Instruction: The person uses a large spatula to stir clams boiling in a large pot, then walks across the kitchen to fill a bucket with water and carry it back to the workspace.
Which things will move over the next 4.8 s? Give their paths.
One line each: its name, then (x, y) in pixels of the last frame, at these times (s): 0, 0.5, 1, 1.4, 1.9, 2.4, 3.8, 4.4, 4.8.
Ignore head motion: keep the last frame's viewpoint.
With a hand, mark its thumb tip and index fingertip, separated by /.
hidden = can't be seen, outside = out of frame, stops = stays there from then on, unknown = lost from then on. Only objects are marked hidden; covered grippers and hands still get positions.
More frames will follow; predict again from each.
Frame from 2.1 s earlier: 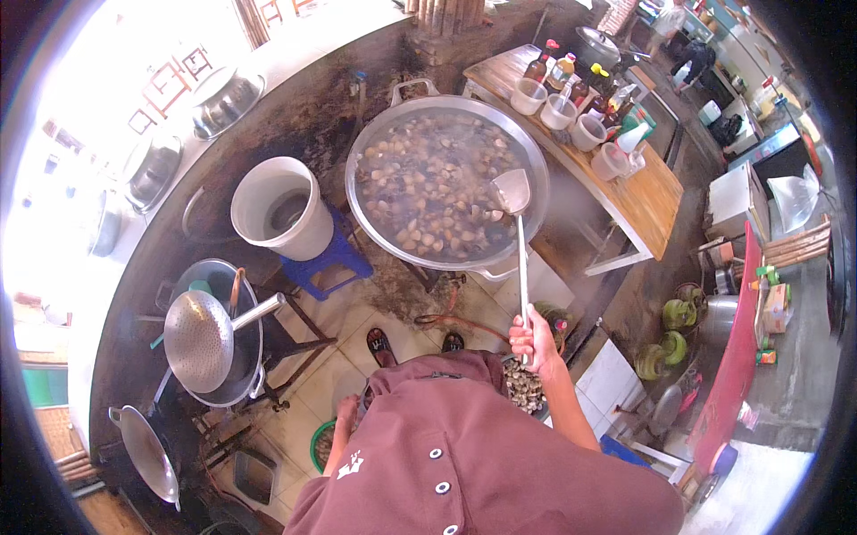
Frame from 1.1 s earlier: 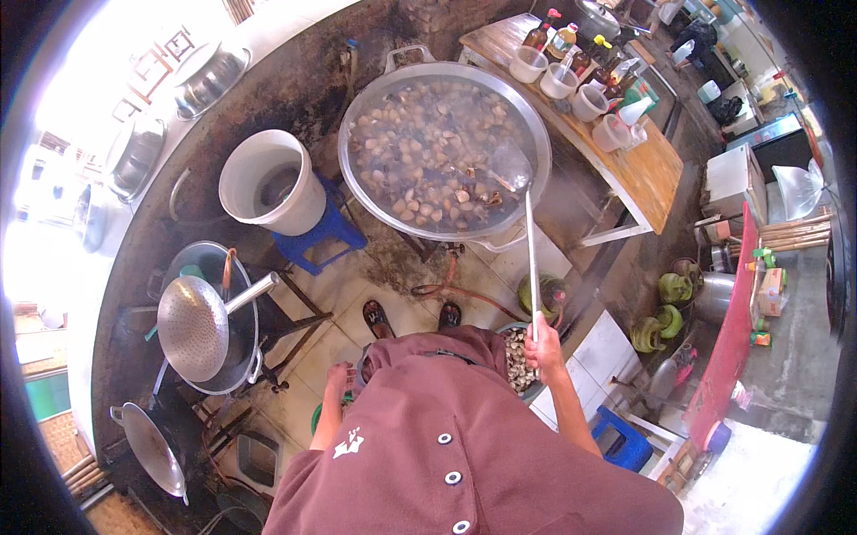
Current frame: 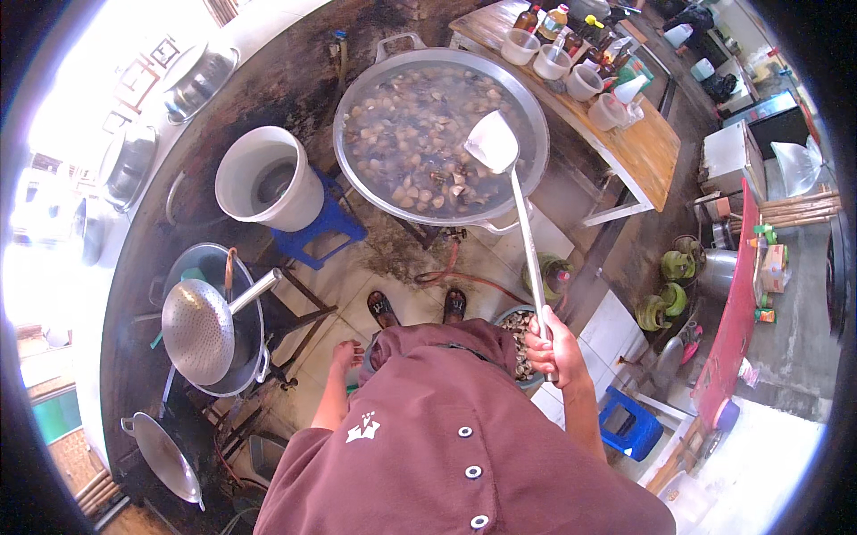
long-handled metal spatula: (524, 225) (478, 237) (476, 226) (493, 224) (511, 225) (496, 226) (491, 211) stops
right hand: (550, 306)/(539, 330) (506, 291)/(502, 309) (511, 294)/(506, 314) (516, 290)/(508, 311) (524, 295)/(512, 314) (521, 312)/(517, 331) (515, 306)/(512, 327) (515, 308)/(511, 329) (521, 306)/(521, 327)

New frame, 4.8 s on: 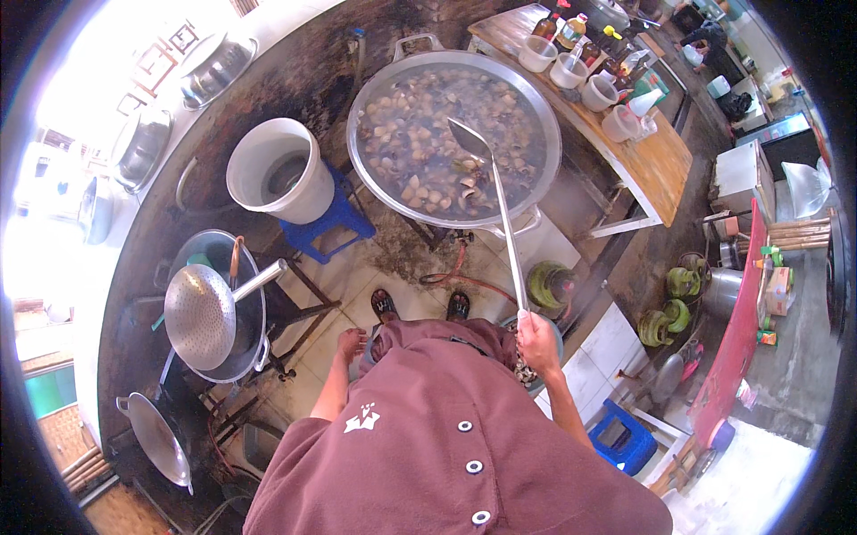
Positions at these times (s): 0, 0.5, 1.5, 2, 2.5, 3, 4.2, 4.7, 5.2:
long-handled metal spatula: (505, 214) (495, 220) (513, 206) (530, 210) (534, 216) (509, 194) (466, 188) (511, 202) (513, 200)
left hand: (360, 329)/(365, 330) (359, 330)/(364, 332) (354, 334)/(361, 334) (354, 340)/(361, 339) (354, 336)/(362, 337) (357, 341)/(365, 340) (358, 347)/(364, 346) (353, 346)/(361, 342) (340, 345)/(349, 342)
right hand: (523, 312)/(522, 333) (522, 310)/(520, 328) (515, 266)/(503, 271) (527, 266)/(517, 264) (531, 267)/(520, 266) (512, 269)/(502, 275) (490, 243)/(483, 243) (529, 260)/(521, 258) (526, 236)/(518, 244)

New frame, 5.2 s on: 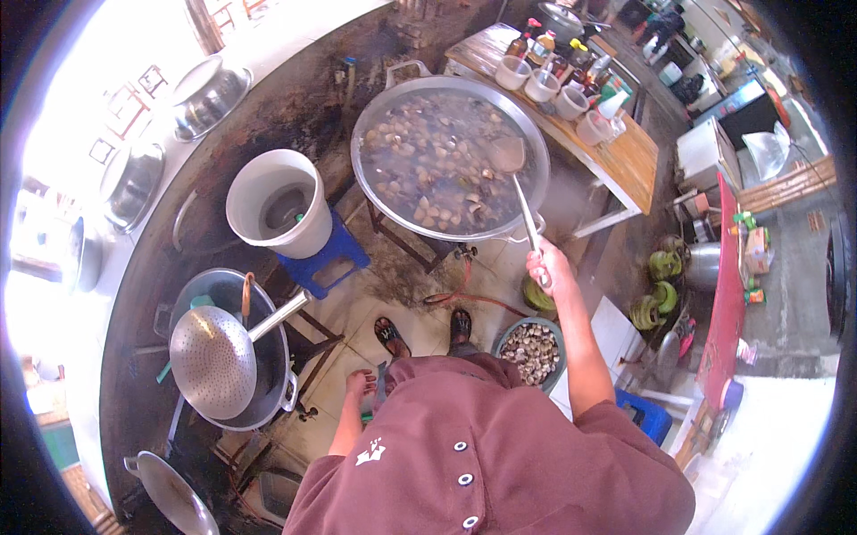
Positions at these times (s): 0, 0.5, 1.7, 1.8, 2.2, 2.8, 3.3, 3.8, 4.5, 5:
long-handled metal spatula: (525, 207) (579, 241) (562, 345) (568, 348) (577, 411) (563, 360) (586, 271) (537, 224) (524, 219) (582, 249)
left hand: (363, 374)/(371, 370) (351, 370)/(357, 368) (395, 411)/(398, 410) (397, 411)/(401, 409) (386, 435)/(386, 435) (401, 414)/(405, 413) (376, 391)/(380, 390) (359, 363)/(366, 363) (350, 345)/(357, 345) (347, 362)/(353, 362)
right hand: (540, 238)/(534, 246) (595, 284)/(578, 278) (549, 382)/(538, 383) (553, 377)/(543, 378) (570, 424)/(565, 426) (551, 390)/(543, 390) (573, 331)/(567, 318) (537, 268)/(531, 262) (528, 264)/(520, 263) (583, 301)/(572, 289)

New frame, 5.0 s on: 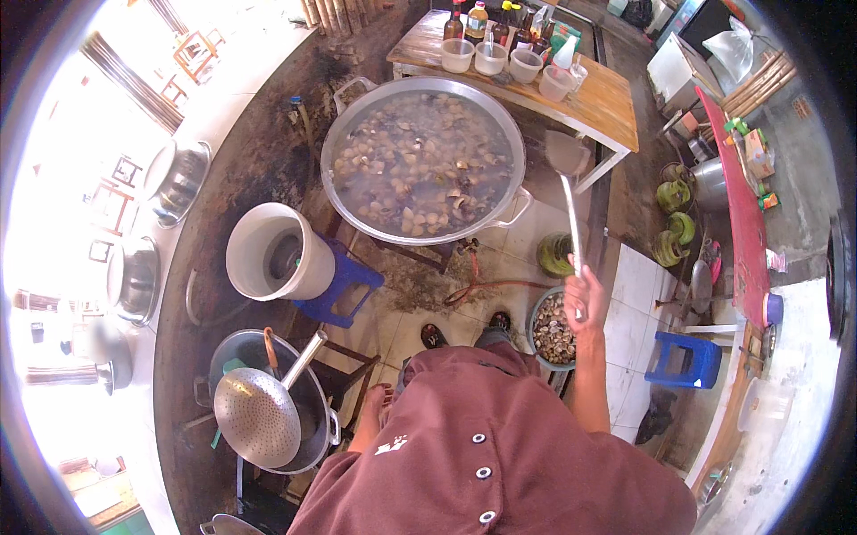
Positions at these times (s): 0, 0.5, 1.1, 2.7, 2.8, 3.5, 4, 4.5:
long-handled metal spatula: (572, 214) (620, 296) (571, 259) (519, 206) (520, 207) (508, 212) (507, 214) (625, 248)
left hand: (382, 383)/(389, 382) (388, 353)/(396, 348) (384, 379)/(391, 377) (391, 370)/(398, 365) (391, 370)/(398, 365) (390, 371)/(398, 366) (389, 376)/(397, 371) (388, 366)/(395, 363)
right hand: (588, 267)/(573, 257) (610, 312)/(603, 318) (571, 292)/(568, 295) (537, 278)/(538, 260) (538, 279)/(539, 261) (528, 283)/(529, 264) (543, 261)/(527, 256) (623, 292)/(618, 292)

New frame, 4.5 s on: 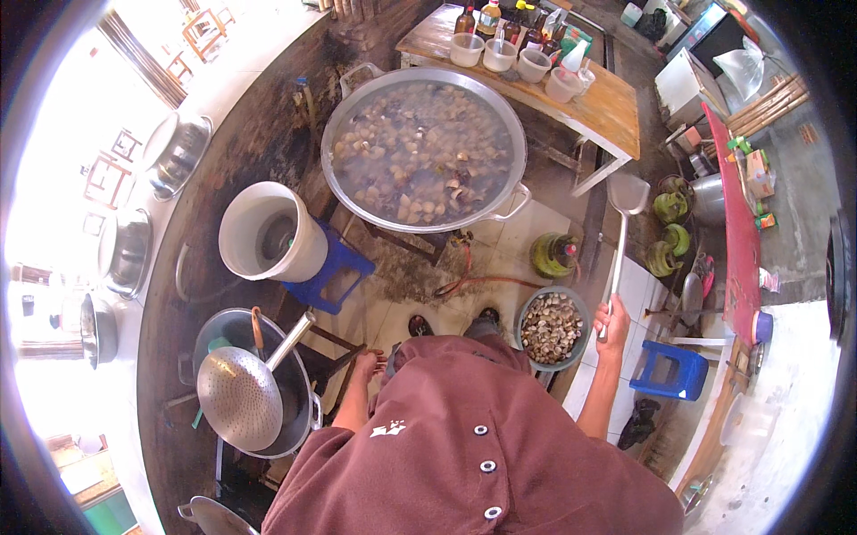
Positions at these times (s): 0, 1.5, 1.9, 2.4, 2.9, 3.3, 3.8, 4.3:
long-handled metal spatula: (620, 250) (477, 190) (404, 181) (416, 204) (461, 223) (540, 216) (551, 191) (529, 191)
left hand: (374, 354)/(382, 351) (379, 337)/(386, 333) (380, 400)/(385, 396) (366, 378)/(373, 375) (362, 360)/(368, 357) (385, 387)/(391, 386) (396, 357)/(401, 357) (417, 388)/(421, 385)
right hand: (616, 294)/(611, 294) (506, 265)/(508, 243) (445, 236)/(444, 215) (474, 278)/(470, 257) (494, 280)/(487, 265) (576, 277)/(570, 262) (577, 245)/(567, 233) (553, 233)/(549, 242)

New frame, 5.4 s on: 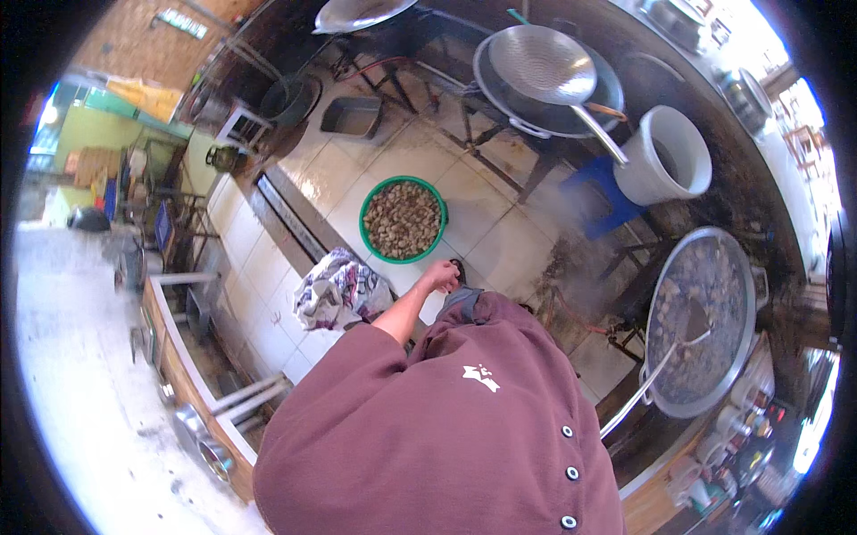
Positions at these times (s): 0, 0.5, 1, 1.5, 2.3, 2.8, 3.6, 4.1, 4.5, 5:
left hand: (456, 271)/(457, 274) (397, 287)/(402, 290) (371, 297)/(377, 298) (369, 317)/(376, 317) (354, 388)/(359, 384) (318, 411)/(324, 406) (256, 242)/(264, 243) (222, 223)/(228, 224) (225, 199)/(229, 200) (224, 127)/(227, 127)
right hand: (583, 379)/(579, 378) (576, 321)/(574, 321) (541, 290)/(543, 287) (540, 265)/(538, 270) (436, 224)/(438, 229) (338, 236)/(343, 240) (392, 266)/(402, 267) (315, 111)/(318, 115) (318, 141)/(320, 145) (289, 101)/(289, 105)

